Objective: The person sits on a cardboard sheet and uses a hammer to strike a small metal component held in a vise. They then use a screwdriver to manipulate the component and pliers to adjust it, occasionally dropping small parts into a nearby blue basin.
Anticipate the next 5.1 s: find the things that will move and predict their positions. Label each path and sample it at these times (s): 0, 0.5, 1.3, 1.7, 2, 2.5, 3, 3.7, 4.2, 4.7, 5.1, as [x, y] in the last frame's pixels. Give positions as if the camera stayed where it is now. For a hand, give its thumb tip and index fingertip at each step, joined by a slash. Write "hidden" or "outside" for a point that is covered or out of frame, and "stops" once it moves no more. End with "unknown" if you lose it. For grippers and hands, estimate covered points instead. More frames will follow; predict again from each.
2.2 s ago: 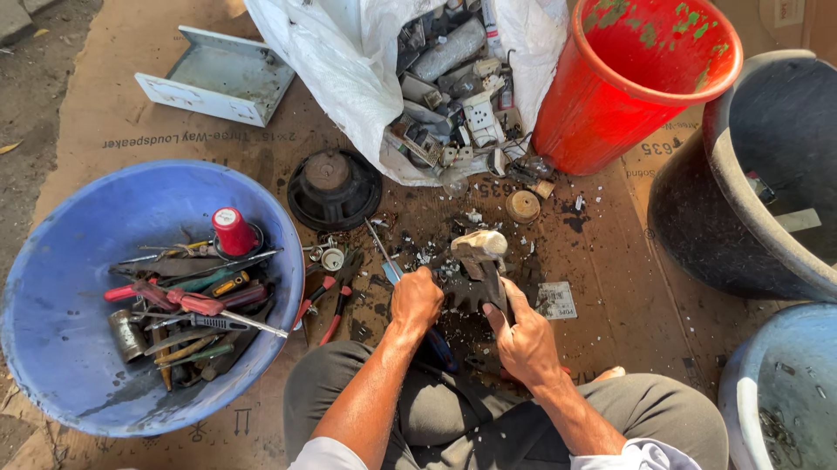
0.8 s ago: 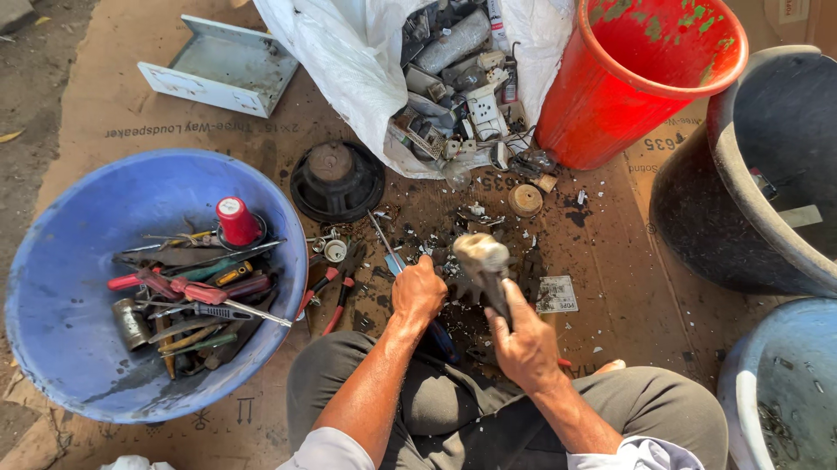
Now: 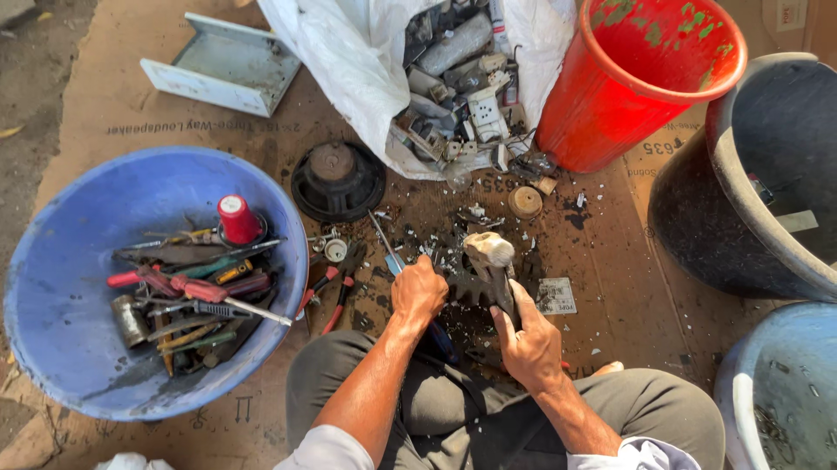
metal hammer: [501, 285] [489, 293] [507, 309] [508, 325] [506, 332] [506, 332] [506, 332] [503, 323] [485, 289] [483, 286] [477, 290]
small component with blue wire: hidden hidden hidden [448, 282] [474, 308] [483, 303] [478, 299] [442, 276] hidden hidden hidden
left hand: [431, 277]/[425, 276] [431, 276]/[426, 275] [427, 276]/[426, 278] [442, 282]/[443, 282] [459, 300]/[465, 304] [483, 315]/[479, 305] [473, 294]/[476, 296] [442, 273]/[440, 278] [439, 278]/[442, 279] [438, 288]/[436, 288] [435, 288]/[434, 295]
right hand: [495, 310]/[510, 281] [487, 315]/[500, 288] [494, 323]/[503, 316] [506, 310]/[516, 286] [491, 314]/[479, 296] [490, 309]/[494, 298] [482, 312]/[482, 296] [495, 313]/[496, 316] [482, 309]/[495, 282] stops

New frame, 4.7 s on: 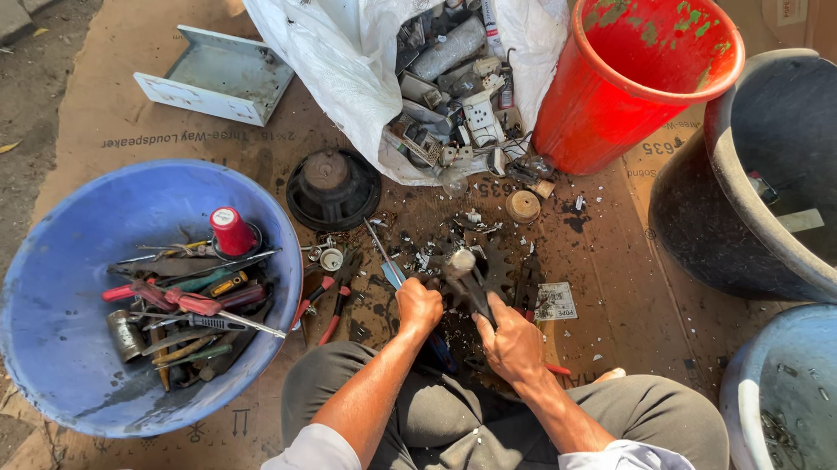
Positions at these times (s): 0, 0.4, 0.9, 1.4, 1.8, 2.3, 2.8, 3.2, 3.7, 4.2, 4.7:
metal hammer: [476, 294] [470, 297] [483, 292] [486, 292] [483, 295] [484, 296] [492, 319] [489, 320] [489, 319] [495, 326] [495, 317]
small component with blue wire: hidden hidden hidden hidden hidden hidden [451, 287] [401, 274] [427, 286] [455, 299] [484, 312]
left hand: [434, 294]/[432, 294] [431, 294]/[431, 301] [432, 297]/[429, 301] [434, 288]/[443, 291] [426, 291]/[440, 291] [424, 290]/[437, 294] [452, 288]/[459, 297] [414, 283]/[416, 282] [430, 317]/[425, 319] [463, 323]/[456, 330] [473, 310]/[479, 313]
right hand: [479, 316]/[490, 291] [478, 320]/[489, 291] [484, 310]/[496, 284] [483, 315]/[495, 292] [477, 316]/[489, 291] [478, 320]/[490, 298] [479, 327]/[487, 320] [493, 309]/[495, 297] [502, 300]/[503, 291] [509, 301]/[507, 292] [501, 314]/[493, 305]

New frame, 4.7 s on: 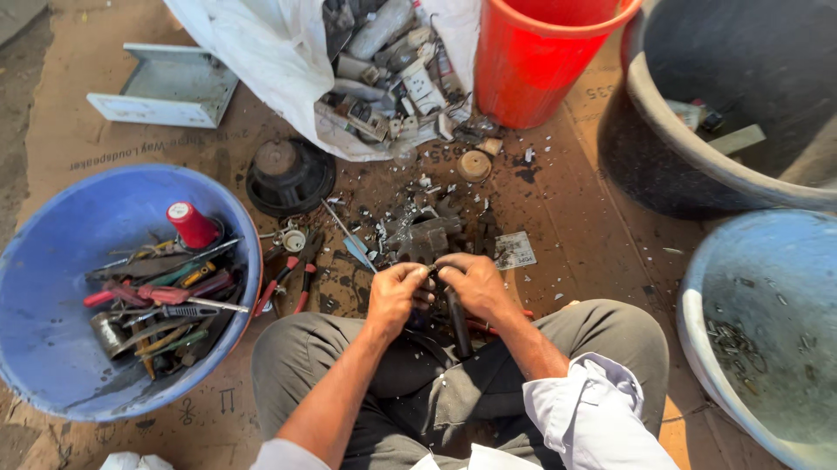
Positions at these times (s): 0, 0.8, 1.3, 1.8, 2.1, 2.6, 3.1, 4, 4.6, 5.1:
left hand: [422, 270]/[429, 272] [405, 271]/[398, 260] [391, 265]/[386, 256] [375, 246]/[372, 237] [372, 240]/[373, 232] [367, 241]/[365, 234] [387, 247]/[385, 243] [435, 275]/[438, 272] [430, 273]/[431, 268] [425, 263]/[434, 266]
right hand: [444, 268]/[439, 262] [550, 284]/[558, 284] [779, 340]/[780, 332] [547, 251]/[549, 233] [578, 268]/[584, 254] [540, 289]/[542, 292] [474, 287]/[474, 282] [453, 267]/[445, 268] [447, 268]/[438, 276] [441, 272]/[438, 265]

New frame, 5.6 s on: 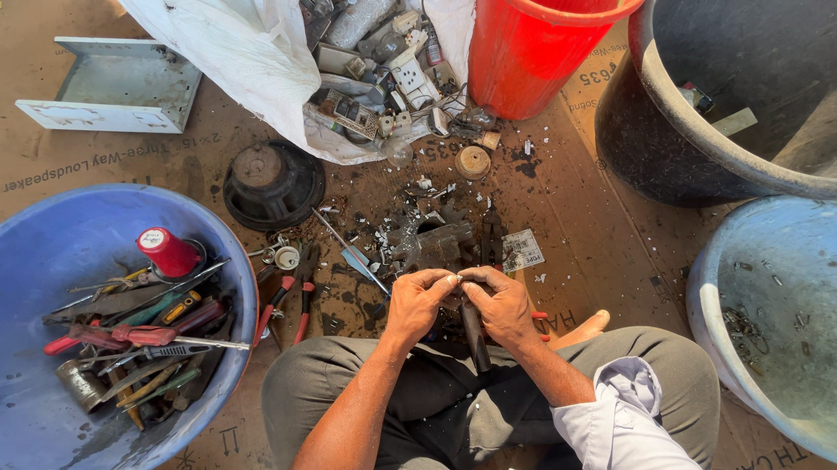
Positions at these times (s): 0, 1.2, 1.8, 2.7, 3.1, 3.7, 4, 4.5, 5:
small component with blue wire: [459, 278] hidden hidden hidden [441, 293] [450, 285] [445, 278] [457, 280] [457, 276]
left hand: [452, 276]/[458, 277] [270, 191]/[273, 190] [378, 247]/[370, 242] [394, 291]/[386, 291] [430, 298]/[425, 292] [435, 293]/[434, 296] [425, 280]/[425, 281] [452, 288]/[451, 276] [451, 279]/[453, 271]
right hand: [467, 285]/[461, 278] [442, 298]/[437, 292] [575, 284]/[567, 273] [470, 291]/[476, 261] [460, 295]/[449, 280] [467, 278]/[459, 271] stops

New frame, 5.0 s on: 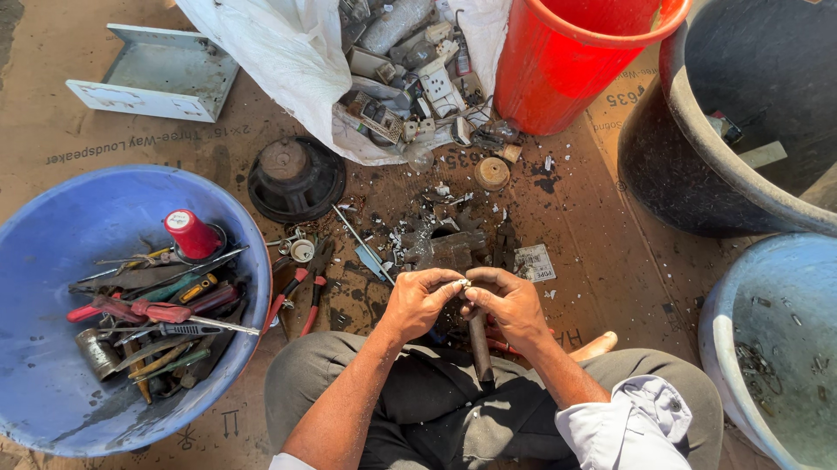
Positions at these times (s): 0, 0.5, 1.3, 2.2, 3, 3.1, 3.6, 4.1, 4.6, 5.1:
metal hammer: [472, 303] [472, 303] [469, 288] [451, 277] [453, 276] [450, 279] [466, 293] [467, 309] stops
small yellow screwdriver: [519, 299] [519, 299] [519, 299] [519, 299] [519, 299] [519, 299] [519, 299] [508, 324] [518, 281] [475, 291]
small component with blue wire: [466, 283] [466, 283] [421, 264] hidden hidden hidden [420, 266] [422, 275] [410, 252] [438, 264]
left hand: [460, 286]/[462, 279] [459, 283]/[459, 278] [420, 260]/[421, 266] [416, 277]/[419, 264] [424, 275]/[420, 268] [422, 276]/[421, 270] [413, 260]/[412, 258] [408, 265]/[415, 250] [400, 265]/[411, 263] [420, 267]/[430, 264]
right hand: [473, 291]/[467, 280] [470, 291]/[465, 282] [465, 292]/[473, 286] [455, 305]/[463, 283] [463, 306]/[473, 279] [462, 307]/[471, 279] [463, 307]/[469, 298] [503, 306]/[506, 301] [508, 289]/[523, 259] [479, 295]/[485, 285]

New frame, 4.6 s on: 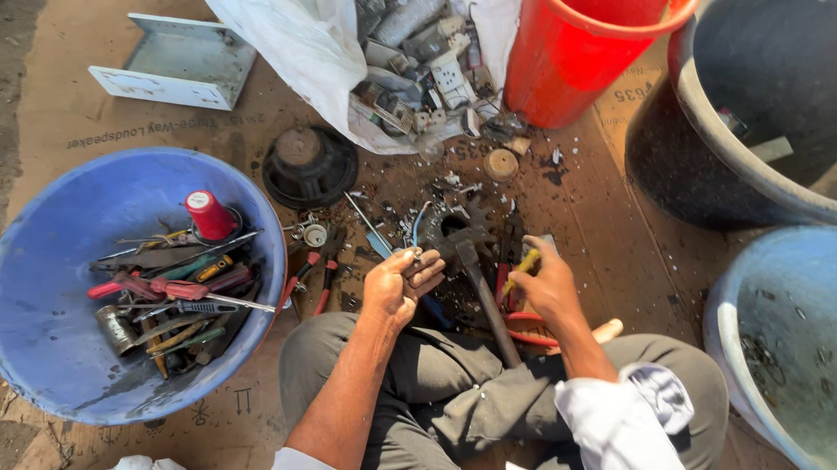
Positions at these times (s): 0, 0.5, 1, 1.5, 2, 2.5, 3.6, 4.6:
small yellow screwdriver: [523, 268] [482, 275] [462, 282] [464, 279] [466, 286] [476, 290] [477, 286] [489, 289]
small component with blue wire: [417, 239] [444, 251] [441, 248] [441, 251] [449, 262] [449, 265] [449, 265] [451, 258]
left hand: [407, 251]/[418, 249] [427, 253]/[436, 250] [423, 249]/[433, 246] [425, 250]/[435, 248] [435, 258]/[444, 256] stops
right hand: [513, 276]/[527, 247] [485, 279]/[491, 269] [471, 286]/[466, 283] [473, 284]/[469, 278] [475, 290]/[468, 287] [471, 293]/[480, 275] [475, 296]/[482, 274] [475, 286]/[481, 275]

